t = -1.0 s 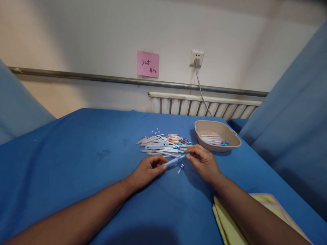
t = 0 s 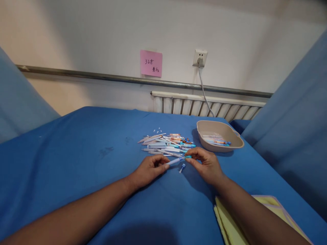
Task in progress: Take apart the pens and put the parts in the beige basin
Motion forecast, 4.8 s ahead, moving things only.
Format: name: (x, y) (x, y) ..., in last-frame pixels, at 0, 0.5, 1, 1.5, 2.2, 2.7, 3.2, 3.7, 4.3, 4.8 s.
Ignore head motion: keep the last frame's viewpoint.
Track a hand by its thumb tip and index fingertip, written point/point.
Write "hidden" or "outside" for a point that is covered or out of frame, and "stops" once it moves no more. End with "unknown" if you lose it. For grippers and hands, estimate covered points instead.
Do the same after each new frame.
light blue pen with teal top: (177, 160) (176, 163) (176, 166) (178, 159) (224, 120) (220, 126) hidden hidden hidden hidden
left hand: (171, 167)/(170, 166) (171, 168)/(172, 168) (173, 170)/(173, 170) (173, 167)/(173, 167) (219, 123)/(215, 124) (217, 127)/(214, 124) unknown
right hand: (187, 160)/(186, 156) (184, 158)/(189, 161) (184, 157)/(192, 164) (198, 145)/(185, 157) (183, 150)/(182, 160) (184, 151)/(181, 156) (184, 155)/(181, 154) (185, 150)/(184, 158) (186, 158)/(183, 157) (185, 162)/(182, 157)

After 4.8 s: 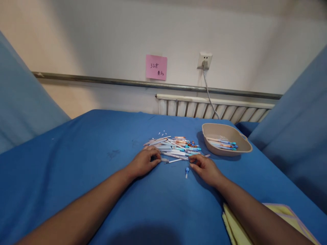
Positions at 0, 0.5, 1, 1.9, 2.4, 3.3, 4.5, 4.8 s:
white pen refill: (174, 161) (174, 161) (179, 167) (181, 175) (174, 183) (176, 175) (181, 165) (181, 164)
translucent pinkish pen grip section: (164, 160) (164, 161) hidden hidden (166, 165) stops
left hand: (161, 161)/(161, 162) (163, 163)/(165, 157) (170, 166)/(169, 168) (169, 163)/(170, 165) (165, 158)/(167, 158) (167, 170)/(169, 173) (164, 166)/(166, 160) (166, 166)/(166, 166)
right hand: (191, 165)/(188, 160) (192, 164)/(189, 160) (190, 165)/(186, 164) (188, 167)/(185, 169) (182, 190)/(179, 189) (186, 183)/(181, 181) (189, 171)/(185, 171) (189, 170)/(186, 171)

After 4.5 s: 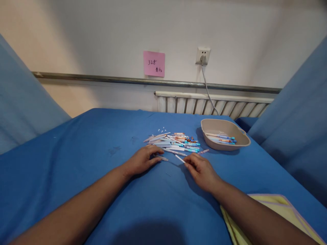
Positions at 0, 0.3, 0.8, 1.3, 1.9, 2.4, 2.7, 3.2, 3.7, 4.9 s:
pink patterned pen barrel: (204, 152) (204, 152) (204, 152) (204, 152) (204, 152) (204, 152) (204, 152) (204, 152) (204, 152) (190, 153)
white pen refill: (180, 159) (180, 158) (180, 161) (179, 161) (178, 166) (181, 177) (184, 178) (173, 156) (169, 149) (174, 153)
translucent pinkish pen grip section: (164, 159) (164, 160) (166, 156) (167, 158) (173, 166) (173, 182) (174, 187) (165, 166) (162, 159) (167, 159)
small blue pen topper: (187, 167) (187, 167) (187, 167) (187, 167) (187, 167) (187, 167) (187, 167) (187, 167) (190, 164) (195, 165)
left hand: (163, 160)/(165, 155) (165, 160)/(165, 160) (165, 157)/(167, 156) (166, 159)/(169, 159) (173, 167)/(175, 165) (182, 176)/(183, 177) (184, 182)/(185, 185) (171, 161)/(176, 157) (168, 155)/(170, 150) (171, 159)/(175, 155)
right hand: (187, 165)/(184, 164) (187, 164)/(184, 164) (187, 165)/(184, 165) (187, 165)/(183, 165) (185, 164)/(181, 164) (188, 165)/(177, 156) (190, 164)/(176, 157) (191, 157)/(190, 158) (192, 166)/(190, 165) (194, 156)/(192, 155)

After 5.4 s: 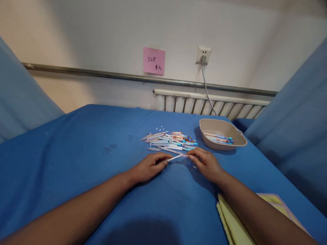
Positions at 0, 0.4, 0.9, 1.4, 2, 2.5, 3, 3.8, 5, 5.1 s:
pink patterned pen barrel: (187, 156) (178, 164) (180, 165) (177, 164) (181, 165) (180, 165) (180, 165) (180, 163) (190, 161) (190, 158)
translucent pinkish pen grip section: (167, 161) (167, 166) (167, 165) (166, 164) (168, 165) (169, 165) (170, 166) (169, 163) (173, 167) (172, 166)
left hand: (169, 163)/(177, 160) (172, 168)/(177, 166) (173, 167)/(178, 167) (173, 168)/(177, 166) (173, 166)/(175, 166) (174, 167)/(175, 164) (174, 168)/(174, 164) (172, 163)/(172, 160) (175, 171)/(177, 172) (175, 170)/(176, 171)
right hand: (191, 157)/(186, 158) (185, 166)/(181, 165) (184, 167)/(182, 167) (183, 167)/(182, 165) (183, 169)/(183, 165) (184, 168)/(183, 168) (183, 168)/(184, 169) (185, 166)/(184, 162) (191, 153)/(182, 157) (197, 146)/(184, 155)

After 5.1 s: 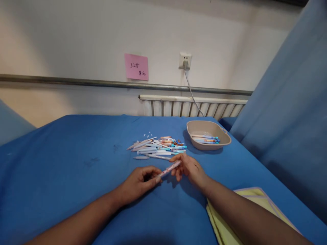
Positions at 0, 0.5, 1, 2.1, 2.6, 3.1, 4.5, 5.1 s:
pink patterned pen barrel: (170, 168) (189, 133) (208, 130) hidden hidden hidden hidden hidden
translucent pinkish pen grip section: (159, 176) (179, 136) hidden hidden hidden hidden hidden hidden
pale patterned pen barrel: (160, 157) (160, 157) (160, 157) (160, 157) (164, 159) (165, 161) stops
left hand: (163, 180)/(164, 180) (181, 139)/(180, 138) (207, 131)/(205, 128) (158, 172)/(157, 174) (152, 161)/(156, 158) (155, 160)/(157, 159) (158, 163)/(162, 160) (158, 164)/(158, 168)
right hand: (183, 152)/(172, 162) (166, 169)/(166, 170) (170, 168)/(167, 168) (180, 172)/(180, 170) (181, 166)/(181, 165) (177, 162)/(176, 160) (177, 160)/(175, 163) (177, 161)/(175, 164)

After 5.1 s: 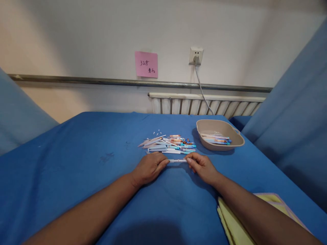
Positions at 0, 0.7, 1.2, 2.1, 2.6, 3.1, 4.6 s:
pale patterned pen barrel: (178, 161) (179, 161) (179, 155) (190, 159) stops
white pen refill: hidden hidden hidden (201, 149) (187, 160) (189, 155) (191, 153)
translucent pale blue pen grip section: hidden hidden (164, 155) (163, 151) (167, 160) (170, 158) (171, 159)
left hand: (169, 162)/(168, 166) (170, 165)/(174, 157) (163, 153)/(164, 154) (163, 151)/(162, 154) (166, 160)/(168, 156) (168, 162)/(173, 158) (171, 162)/(171, 158)
right hand: (187, 159)/(185, 162) (188, 159)/(186, 163) (192, 153)/(190, 157) (196, 148)/(196, 151) (190, 155)/(192, 158) (191, 152)/(193, 154) (196, 149)/(196, 152)

